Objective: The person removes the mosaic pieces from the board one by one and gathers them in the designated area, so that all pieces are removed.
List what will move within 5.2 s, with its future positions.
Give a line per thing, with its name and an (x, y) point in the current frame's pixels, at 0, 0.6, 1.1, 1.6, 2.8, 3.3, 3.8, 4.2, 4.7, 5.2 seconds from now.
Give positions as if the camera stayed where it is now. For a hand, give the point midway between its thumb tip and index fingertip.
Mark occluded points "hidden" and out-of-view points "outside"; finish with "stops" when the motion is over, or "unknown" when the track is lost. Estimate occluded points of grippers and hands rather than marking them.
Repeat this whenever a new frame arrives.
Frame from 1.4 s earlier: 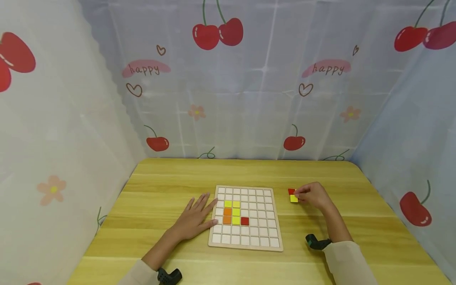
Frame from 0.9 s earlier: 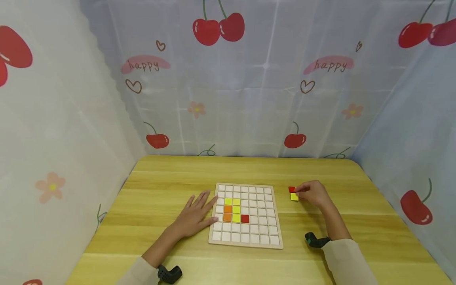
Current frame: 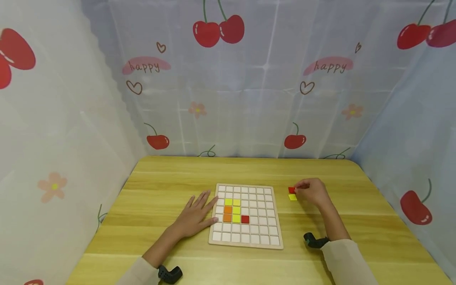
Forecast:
red square mosaic tile: (245, 219) (245, 219) (245, 219) (245, 219) (245, 219) (245, 219) (245, 219) (245, 220) (257, 208) (270, 198)
right hand: (297, 189) (289, 185) (279, 187) (265, 198) (248, 219) (249, 219) (249, 218) (248, 218) (260, 205) (275, 195)

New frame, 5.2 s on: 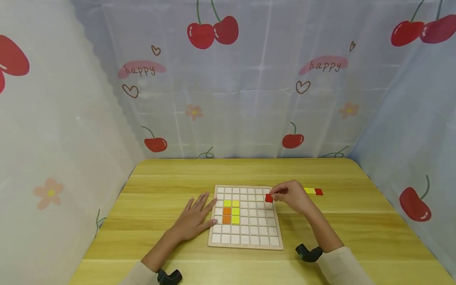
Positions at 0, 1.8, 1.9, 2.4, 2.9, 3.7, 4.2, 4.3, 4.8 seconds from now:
red square mosaic tile: (269, 198) (299, 192) (300, 193) stops
right hand: (273, 195) (303, 189) stops

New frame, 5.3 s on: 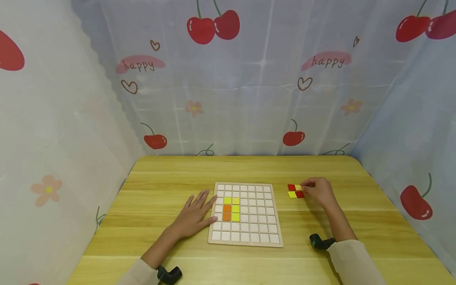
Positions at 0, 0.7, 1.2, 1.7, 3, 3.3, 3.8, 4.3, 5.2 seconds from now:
yellow square mosaic tile: (236, 201) (236, 201) (236, 201) (236, 201) (236, 201) (235, 201) (235, 201) (236, 201) (253, 202)
right hand: (304, 186) (290, 183) (270, 191) (252, 199) (238, 202) (238, 201) (238, 199) (240, 199) (256, 201)

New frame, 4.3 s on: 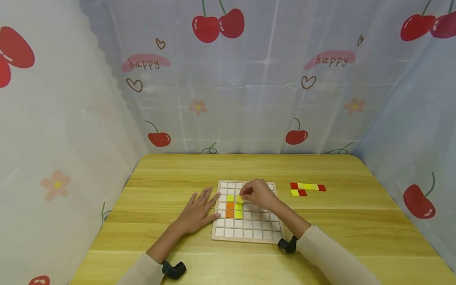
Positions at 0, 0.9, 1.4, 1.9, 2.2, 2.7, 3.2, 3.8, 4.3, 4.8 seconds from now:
yellow square mosaic tile: (239, 199) (256, 200) (264, 195) (276, 189) (282, 186) (291, 184) (301, 184) (308, 185) (312, 188) (312, 191)
right hand: (243, 197) (259, 198) (269, 194) (280, 187) (287, 184) (296, 182) (305, 181) (312, 182) (315, 184) (317, 188)

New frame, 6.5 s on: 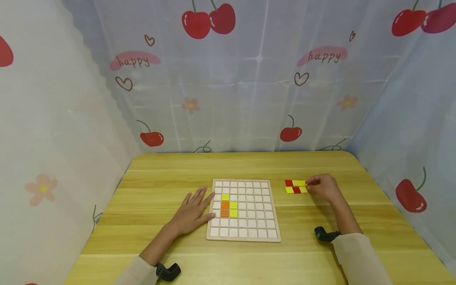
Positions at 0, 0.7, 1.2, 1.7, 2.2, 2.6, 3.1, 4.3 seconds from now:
right hand: (309, 186) (303, 179) (283, 182) (262, 194) (246, 203) (240, 206) stops

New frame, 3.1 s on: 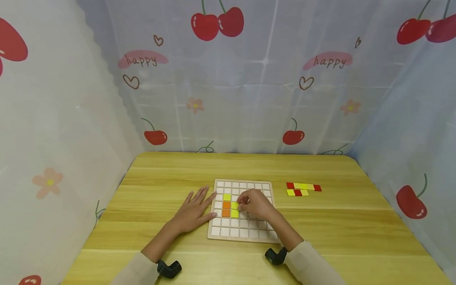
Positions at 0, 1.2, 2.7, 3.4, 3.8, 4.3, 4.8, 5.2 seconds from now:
yellow square mosaic tile: (234, 206) (236, 206) (255, 192) (275, 195) (282, 192) (289, 190) (297, 189) (305, 189)
right hand: (240, 206) (240, 205) (259, 191) (280, 194) (288, 191) (294, 189) (302, 187) (309, 185)

